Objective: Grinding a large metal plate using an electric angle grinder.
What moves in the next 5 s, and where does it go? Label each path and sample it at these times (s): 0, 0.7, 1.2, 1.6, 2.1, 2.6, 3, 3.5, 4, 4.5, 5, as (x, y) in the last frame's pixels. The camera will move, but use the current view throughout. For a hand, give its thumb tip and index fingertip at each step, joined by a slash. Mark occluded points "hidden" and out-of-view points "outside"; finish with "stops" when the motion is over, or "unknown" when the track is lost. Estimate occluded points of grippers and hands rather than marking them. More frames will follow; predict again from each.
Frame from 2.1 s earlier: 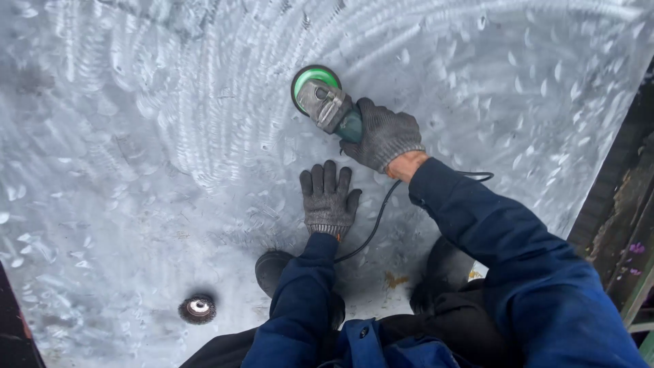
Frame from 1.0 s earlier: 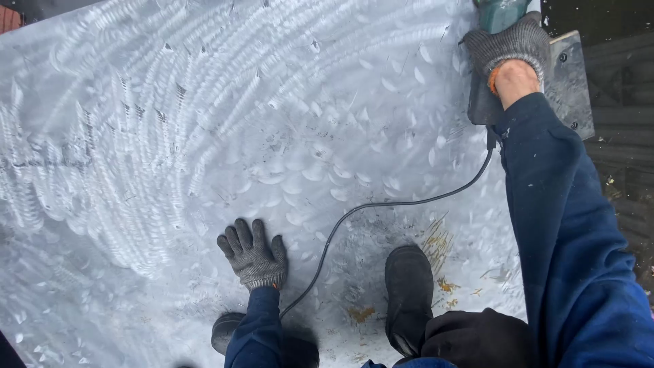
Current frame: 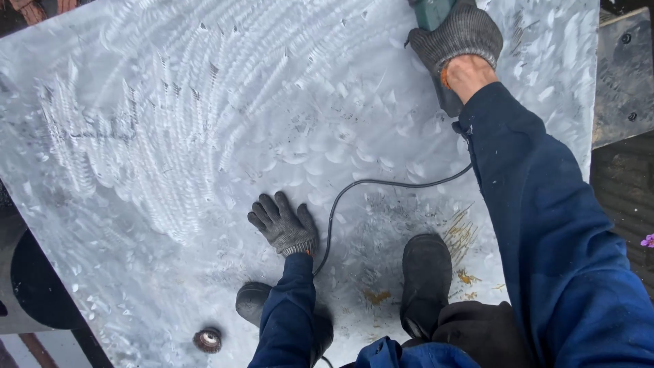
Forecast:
green corded angle grinder: (434, 14) (400, 32) (438, 17) (416, 20) outside (539, 53) (543, 70) (568, 83) (560, 52) (551, 13) (519, 12)
right hand: (406, 55)/(450, 22) (383, 57)/(423, 17) (410, 46)/(450, 17) (391, 54)/(435, 17) (440, 12)/outside (507, 71)/(559, 52) (510, 91)/(558, 69) (532, 99)/(590, 81) (516, 73)/(569, 55) (521, 19)/(551, 16) (491, 33)/(539, 11)

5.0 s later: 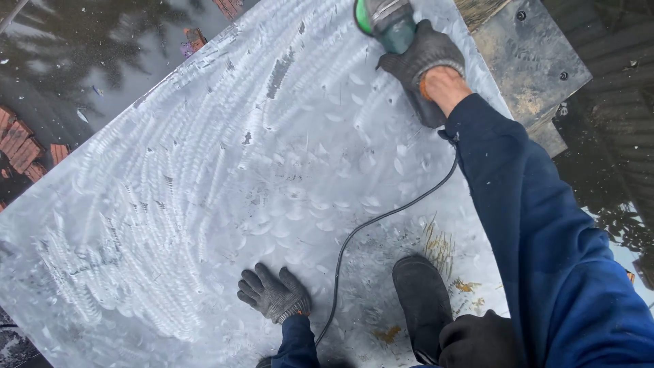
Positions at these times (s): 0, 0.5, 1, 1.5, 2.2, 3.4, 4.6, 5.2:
green corded angle grinder: (399, 39) (346, 72) (425, 69) (459, 144) (482, 189) (485, 196) (415, 88) (411, 65)
left hand: (283, 267)/(257, 266) (283, 269)/(256, 267) (389, 128)/(373, 121) (429, 180)/(411, 182) (435, 249)/(449, 221) (457, 227)/(433, 216) (399, 129)/(385, 140) (395, 108)/(382, 125)
right hand: (384, 64)/(416, 31) (333, 97)/(363, 68) (404, 63)/(420, 76) (445, 141)/(458, 147) (470, 188)/(469, 184) (470, 194)/(469, 192) (399, 91)/(402, 90) (393, 72)/(397, 77)

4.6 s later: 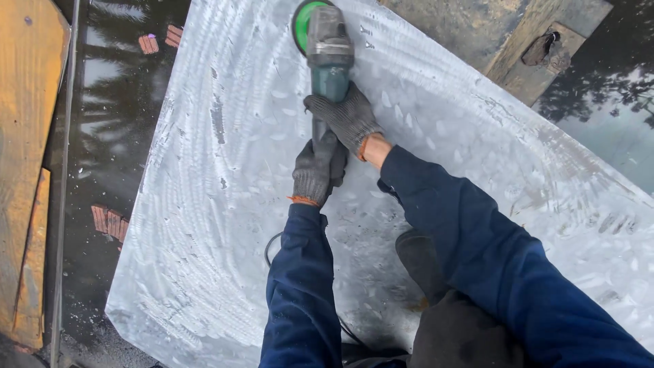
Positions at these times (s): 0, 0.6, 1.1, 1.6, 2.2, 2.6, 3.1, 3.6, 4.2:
green corded angle grinder: (329, 85) (318, 62) (287, 30) (306, 23) (346, 62) (486, 145) (279, 120) (272, 32) (277, 22)
left hand: (329, 135)/(334, 140) (319, 114)/(328, 126) (305, 97)/(300, 90) (309, 96)/(306, 80) (336, 114)/(341, 121) (457, 192)/(434, 180) (292, 157)/(315, 154) (285, 84)/(301, 80) (300, 88)/(285, 68)
right hand: (306, 104)/(321, 91) (296, 86)/(315, 77) (269, 48)/(290, 37) (279, 37)/(300, 36) (321, 81)/(342, 71) (466, 150)/(470, 138) (274, 149)/(296, 124) (263, 53)/(287, 40) (259, 45)/(283, 30)

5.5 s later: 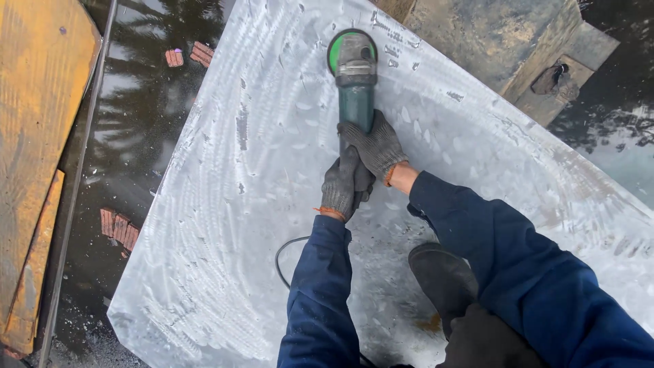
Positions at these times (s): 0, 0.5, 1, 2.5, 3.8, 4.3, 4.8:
green corded angle grinder: (356, 106) (318, 140) (537, 181) (457, 162) (624, 243) (602, 248) outside
left hand: (361, 155)/(360, 151) (325, 179)/(343, 182) (499, 197)/(484, 177) (454, 206)/(440, 205) (588, 293)/(553, 265) (445, 203)/(419, 187) (361, 209)/(326, 200)
right hand: (340, 130)/(357, 118) (310, 167)/(328, 152) (525, 191)/(505, 180) (452, 180)/(458, 168) (613, 249)/(602, 237) (586, 248)/(605, 239) outside

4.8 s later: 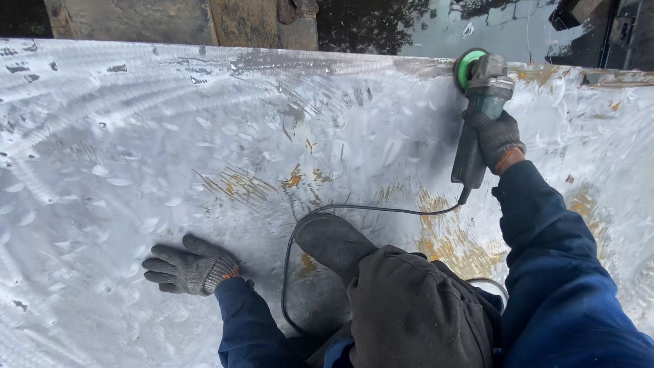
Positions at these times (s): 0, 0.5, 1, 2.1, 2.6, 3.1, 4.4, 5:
green corded angle grinder: (482, 112) (470, 99) (466, 103) (526, 101) (520, 119) (461, 129) (471, 98) (447, 121)
right hand: (463, 113)/(469, 111) (449, 108)/(475, 104) (449, 109)/(478, 100) (507, 101)/(535, 107) (498, 121)/(520, 126) (445, 139)/(473, 126) (454, 111)/(484, 105) (432, 131)/(461, 122)

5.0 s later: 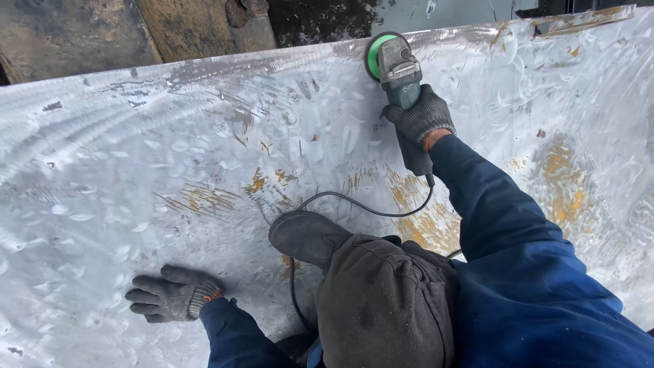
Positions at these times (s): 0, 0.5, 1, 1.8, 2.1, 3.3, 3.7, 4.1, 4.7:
green corded angle grinder: (405, 98) (386, 110) (412, 88) (462, 116) (454, 127) (462, 103) (463, 104) (460, 90) (462, 84)
right hand: (391, 111)/(420, 97) (374, 123)/(401, 105) (386, 104)/(414, 90) (438, 121)/(464, 119) (432, 132)/(456, 130) (437, 111)/(463, 108) (443, 107)/(466, 106) (442, 98)/(465, 97) (443, 97)/(467, 97)

